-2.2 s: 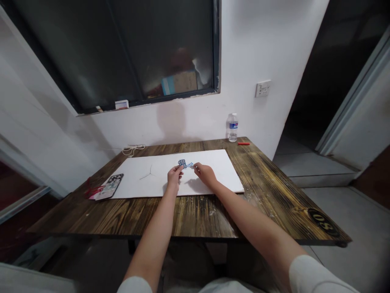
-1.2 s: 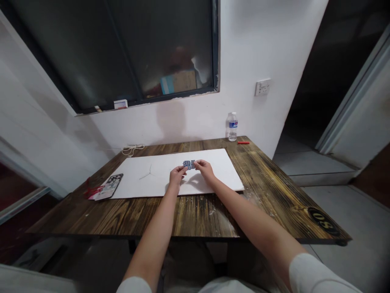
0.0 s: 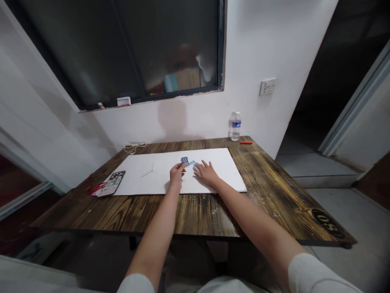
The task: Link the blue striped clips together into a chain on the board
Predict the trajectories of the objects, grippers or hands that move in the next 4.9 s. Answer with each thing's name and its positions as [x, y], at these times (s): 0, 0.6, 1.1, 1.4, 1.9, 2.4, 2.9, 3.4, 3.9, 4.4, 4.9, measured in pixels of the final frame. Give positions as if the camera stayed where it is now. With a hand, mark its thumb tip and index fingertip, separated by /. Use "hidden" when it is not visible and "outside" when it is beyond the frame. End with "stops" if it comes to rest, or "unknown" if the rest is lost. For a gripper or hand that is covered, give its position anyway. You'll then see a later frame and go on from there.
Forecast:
stack of blue striped clips: [185, 161] [185, 161] [184, 161] [185, 161] [185, 161] [187, 161] [188, 162] [190, 162] [191, 163] [183, 159] [177, 158]
blue striped clip: hidden [199, 172] [200, 173] [200, 174] [201, 175] [201, 175] [193, 164] hidden hidden hidden hidden
left hand: [186, 163]/[184, 164] [187, 163]/[184, 164] [187, 163]/[184, 164] [187, 164]/[184, 164] [188, 164]/[185, 164] [188, 164]/[185, 165] [189, 165]/[186, 165] [192, 165]/[188, 167] [193, 166]/[190, 167] [185, 162]/[182, 163] [178, 160]/[175, 161]
right hand: [195, 173]/[194, 166] [201, 169]/[197, 169] [199, 173]/[199, 172] [202, 174]/[201, 174] [203, 176]/[202, 174] [202, 177]/[202, 174] [193, 165]/[195, 165] [192, 163]/[195, 166] [192, 163]/[197, 167] [198, 159]/[197, 162] [186, 166]/[185, 165]

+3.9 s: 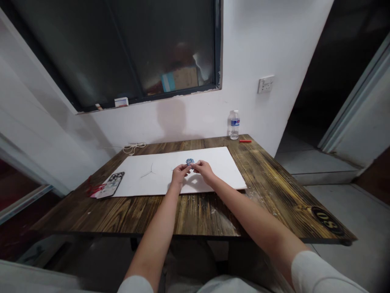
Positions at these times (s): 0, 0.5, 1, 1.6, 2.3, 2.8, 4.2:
stack of blue striped clips: [190, 163] [182, 159] [175, 158] [175, 159] [167, 159] [168, 159] [174, 160]
left hand: [192, 166]/[189, 167] [184, 162]/[181, 163] [177, 160]/[174, 161] [177, 160]/[174, 162] [169, 160]/[167, 162] [169, 160]/[167, 162] [176, 161]/[174, 162]
right hand: [190, 164]/[196, 167] [197, 159]/[196, 162] [185, 166]/[184, 165] [181, 171]/[182, 168] [181, 170]/[182, 170] [181, 172]/[181, 172] unknown

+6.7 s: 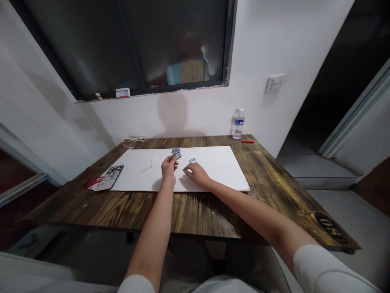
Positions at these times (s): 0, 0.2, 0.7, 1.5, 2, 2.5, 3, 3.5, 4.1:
stack of blue striped clips: [176, 153] [174, 153] [174, 154] [178, 155] [187, 158] [202, 167] [205, 170] [204, 169] [185, 157]
blue striped clip: hidden hidden hidden hidden [198, 184] [205, 171] hidden hidden hidden
left hand: [178, 155]/[175, 156] [177, 155]/[173, 157] [176, 156]/[173, 157] [180, 157]/[177, 159] [189, 160]/[185, 162] [203, 170]/[199, 170] [206, 173]/[201, 172] [204, 172]/[201, 172] [186, 159]/[184, 160]
right hand: [184, 171]/[183, 171] [173, 174]/[172, 168] [173, 175]/[172, 170] [196, 194]/[193, 192] [197, 182]/[199, 184] [207, 168]/[209, 172] [206, 168]/[210, 172] [204, 170]/[209, 171] [195, 168]/[195, 168]

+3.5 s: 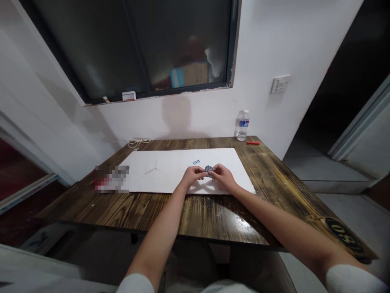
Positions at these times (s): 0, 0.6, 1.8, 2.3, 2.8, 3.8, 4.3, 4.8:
stack of blue striped clips: [208, 170] [189, 158] [183, 157] [184, 157] [189, 159] [200, 162] [192, 158] [185, 157]
left hand: [208, 174]/[205, 173] [191, 161]/[188, 161] [184, 159]/[182, 159] [186, 159]/[184, 160] [190, 160]/[188, 161] [201, 165]/[197, 165] [193, 161]/[190, 161] [187, 160]/[184, 160]
right hand: [209, 172]/[213, 172] [199, 169]/[199, 169] [198, 195]/[192, 187] [210, 195]/[212, 197] [206, 175]/[209, 178] [203, 161]/[205, 164] [200, 159]/[202, 163] [194, 170]/[193, 163]

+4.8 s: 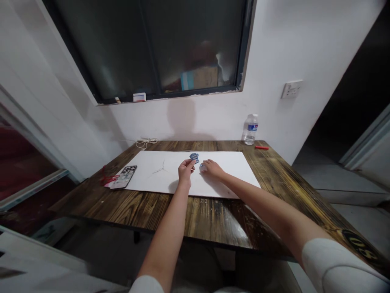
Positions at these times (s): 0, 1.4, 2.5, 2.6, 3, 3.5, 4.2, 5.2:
stack of blue striped clips: [194, 158] [200, 160] [206, 161] [207, 162] [216, 167] [224, 174] [224, 178] [223, 173]
blue striped clip: [202, 168] [213, 185] [224, 188] [226, 187] [228, 170] hidden hidden hidden
left hand: [197, 160]/[192, 161] [202, 162]/[198, 162] [208, 164]/[203, 164] [208, 165]/[204, 164] [217, 170]/[213, 170] [224, 179]/[218, 178] [225, 182]/[227, 177] [226, 176]/[224, 171]
right hand: [201, 171]/[201, 165] [214, 199]/[210, 181] [222, 187]/[220, 188] [222, 185]/[221, 186] [230, 177]/[225, 175] [227, 177]/[228, 172] [227, 181]/[225, 184] [226, 180]/[227, 174]

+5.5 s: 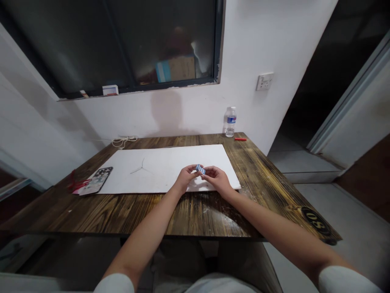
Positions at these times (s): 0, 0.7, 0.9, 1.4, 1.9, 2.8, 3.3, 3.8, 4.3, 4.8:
left hand: [202, 173]/[202, 167] [202, 171]/[201, 167] [200, 170]/[200, 166] [194, 164]/[192, 162] [196, 166]/[194, 165] [200, 171]/[199, 169] [200, 169]/[198, 167] [201, 171]/[201, 170] [200, 176]/[201, 171] [202, 175]/[201, 174]
right hand: [201, 177]/[203, 170] [201, 175]/[204, 172] [201, 175]/[204, 172] [201, 176]/[204, 173] [202, 175]/[203, 173] [206, 170]/[205, 173] [206, 171]/[206, 176] [204, 172]/[202, 172] [206, 177]/[201, 175] [205, 174]/[203, 172]

